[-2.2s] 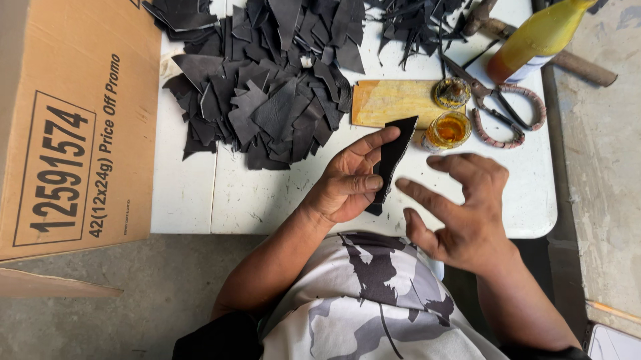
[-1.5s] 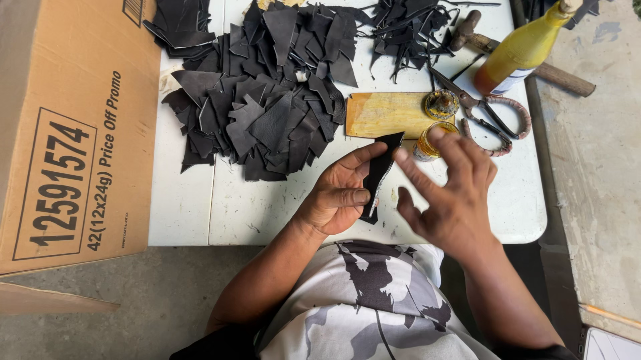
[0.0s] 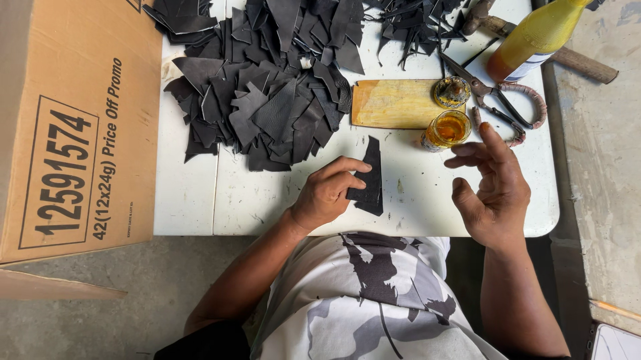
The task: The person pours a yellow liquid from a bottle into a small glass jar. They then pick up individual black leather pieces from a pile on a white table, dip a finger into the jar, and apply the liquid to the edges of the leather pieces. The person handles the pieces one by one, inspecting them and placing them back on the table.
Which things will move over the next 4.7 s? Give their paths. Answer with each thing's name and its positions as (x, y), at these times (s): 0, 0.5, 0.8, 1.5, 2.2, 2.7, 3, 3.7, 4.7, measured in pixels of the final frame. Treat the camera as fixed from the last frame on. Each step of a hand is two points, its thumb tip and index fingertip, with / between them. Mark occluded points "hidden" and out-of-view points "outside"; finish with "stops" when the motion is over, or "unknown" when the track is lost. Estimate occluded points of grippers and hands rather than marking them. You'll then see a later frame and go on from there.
black leather piece: hidden hidden hidden (304, 108) (313, 126) (349, 142) (362, 174) (370, 190) (368, 182)
left hand: (347, 181)/(358, 184) (348, 195)/(360, 196) (333, 161)/(345, 152) (313, 131)/(291, 95) (326, 132)/(302, 93) (340, 142)/(345, 119) (357, 164)/(368, 131) (363, 184)/(382, 145) (362, 171)/(374, 136)
right hand: (454, 181)/(484, 129) (461, 178)/(482, 135) (465, 174)/(481, 136) (426, 160)/(439, 135) (452, 167)/(461, 138) (464, 176)/(481, 140) (425, 196)/(426, 154) (412, 204)/(401, 161) (396, 233)/(388, 211)

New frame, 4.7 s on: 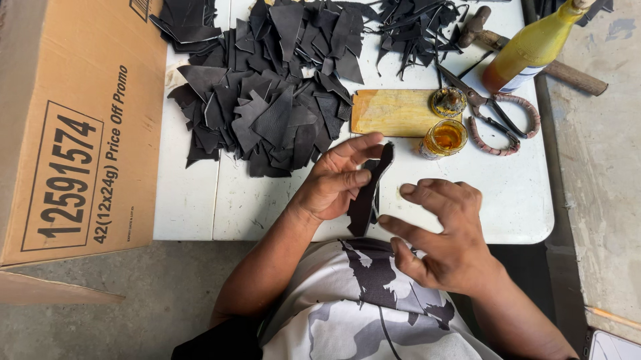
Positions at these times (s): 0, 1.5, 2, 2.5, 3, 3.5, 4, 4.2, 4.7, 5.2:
black leather piece: (369, 188) (381, 168) (381, 168) (380, 170) (378, 177) (364, 183) (323, 149) (316, 157) (324, 152) (336, 159)
left hand: (363, 177)/(375, 144) (368, 186)/(382, 148) (369, 195)/(385, 144) (368, 197)/(385, 143) (360, 207)/(382, 152) (347, 210)/(369, 160) (324, 160)/(326, 149) (313, 158)/(310, 154) (319, 168)/(314, 150) (327, 169)/(327, 168)
right hand: (397, 237)/(389, 215) (387, 222)/(391, 182) (380, 232)/(383, 190) (386, 246)/(389, 210) (382, 225)/(389, 182) (408, 188)/(418, 145) (442, 173)/(509, 121) (435, 148)/(495, 64) (388, 131)/(367, 59) (393, 141)/(373, 64)

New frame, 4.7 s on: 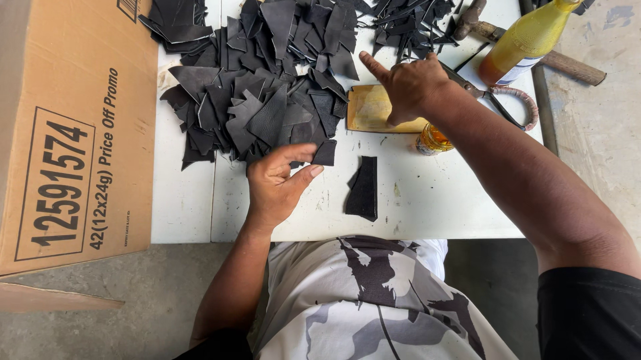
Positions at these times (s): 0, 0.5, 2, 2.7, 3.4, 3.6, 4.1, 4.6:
black leather piece: (322, 153) (335, 159) (374, 114) stops
pile of black leather pieces: (251, 115) (251, 115) (252, 124) (212, 157) (202, 158) (208, 154) (214, 158) (214, 158)
yellow-stained wooden board: (386, 109) (386, 109) (386, 109) (386, 109) (386, 109) (386, 109) (402, 104) (406, 95)
left hand: (318, 169)/(312, 150) (327, 170)/(326, 169) (267, 112)/(223, 81) (214, 151)/(185, 115) (295, 150)/(290, 115) (291, 149)/(291, 116) (375, 107)/(370, 95) (373, 109)/(368, 103)
right hand: (388, 128)/(366, 54) (394, 138)/(372, 59) (295, 134)/(305, 76) (252, 165)/(243, 111) (479, 146)/(518, 109) (482, 157)/(517, 124) (458, 99)/(486, 32) (414, 98)/(411, 26)

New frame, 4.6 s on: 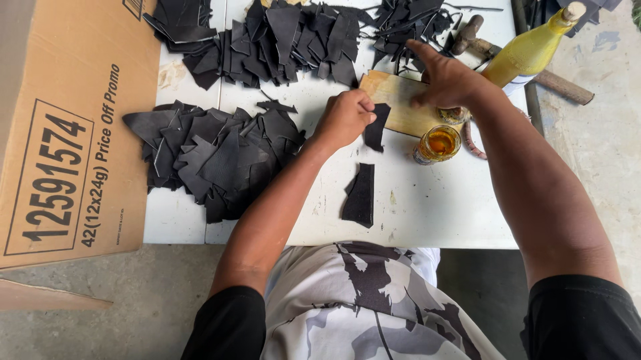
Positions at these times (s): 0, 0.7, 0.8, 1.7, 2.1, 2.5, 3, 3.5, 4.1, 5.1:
black leather piece: hidden hidden hidden (341, 136) (339, 154) (362, 140) (387, 165) (392, 150) (384, 171) (371, 173)
yellow-stained wooden board: (406, 105) (430, 81) stops
left hand: (373, 117)/(368, 110) (315, 93)/(315, 83) (282, 111)/(284, 101) (335, 157)/(343, 124) (346, 161)/(342, 125) (346, 162)/(350, 139) (377, 155)/(369, 109) (388, 151)/(391, 130) (375, 170)/(389, 135) (363, 174)/(375, 145)
right hand: (412, 108)/(412, 38) (484, 80)/(492, 45) (490, 109)/(504, 76) (426, 176)/(438, 150) (453, 180)/(454, 147) (462, 178)/(468, 152) (392, 176)/(430, 110) (399, 170)/(448, 116) (415, 184)/(428, 129) (449, 167)/(445, 148)

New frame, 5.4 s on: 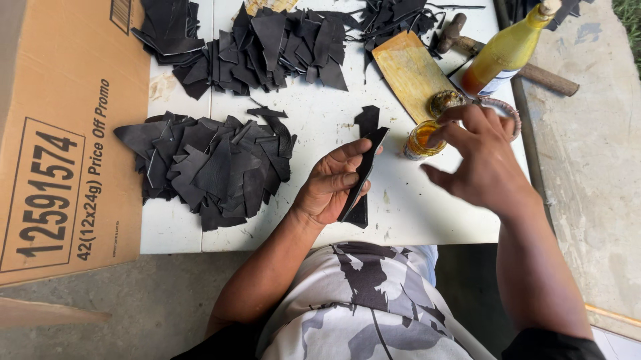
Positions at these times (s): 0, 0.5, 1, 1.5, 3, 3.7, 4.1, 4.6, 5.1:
black leather piece: (364, 172) (371, 172) (371, 173) (367, 172) (366, 167) (367, 181) (344, 153) (356, 162) (343, 152)
left hand: (353, 176)/(366, 143) (363, 178)/(377, 144) (361, 177)/(376, 143) (358, 176)/(369, 146) (359, 176)/(368, 140) (359, 192)/(372, 150) (343, 144)/(340, 117) (346, 150)/(343, 135) (333, 141)/(330, 128)
right hand: (429, 171)/(434, 142) (403, 221)/(392, 173) (395, 216)/(381, 168) (385, 227)/(372, 180) (386, 204)/(368, 183) (411, 173)/(397, 142) (451, 165)/(474, 124) (409, 196)/(442, 144) (457, 138)/(509, 92)

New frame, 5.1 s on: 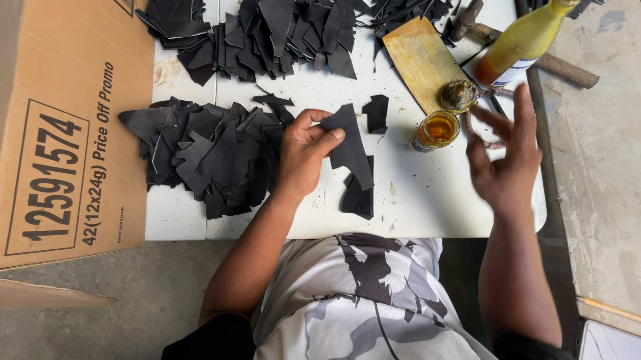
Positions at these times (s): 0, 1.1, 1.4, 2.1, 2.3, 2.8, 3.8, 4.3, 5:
black leather piece: (350, 145) (354, 127) (358, 177) (357, 178) (357, 178) (357, 178) (357, 178) (357, 178) hidden
black leather piece: hidden hidden hidden hidden hidden (290, 161) (304, 186) (324, 166) (374, 165)
left hand: (340, 133)/(337, 120) (346, 145)/(343, 143) (342, 195)/(347, 197) (322, 175)/(319, 153) (277, 149)/(297, 142) (297, 173)/(291, 154) (301, 180)/(297, 176) (322, 158)/(310, 138) (368, 167)/(364, 135)
right hand: (468, 135)/(525, 87) (451, 105)/(463, 71) (445, 111)/(464, 76) (497, 115)/(504, 85) (472, 154)/(482, 120) (421, 159)/(432, 133) (448, 174)/(450, 139) (473, 153)/(507, 104) (388, 144)/(407, 95)

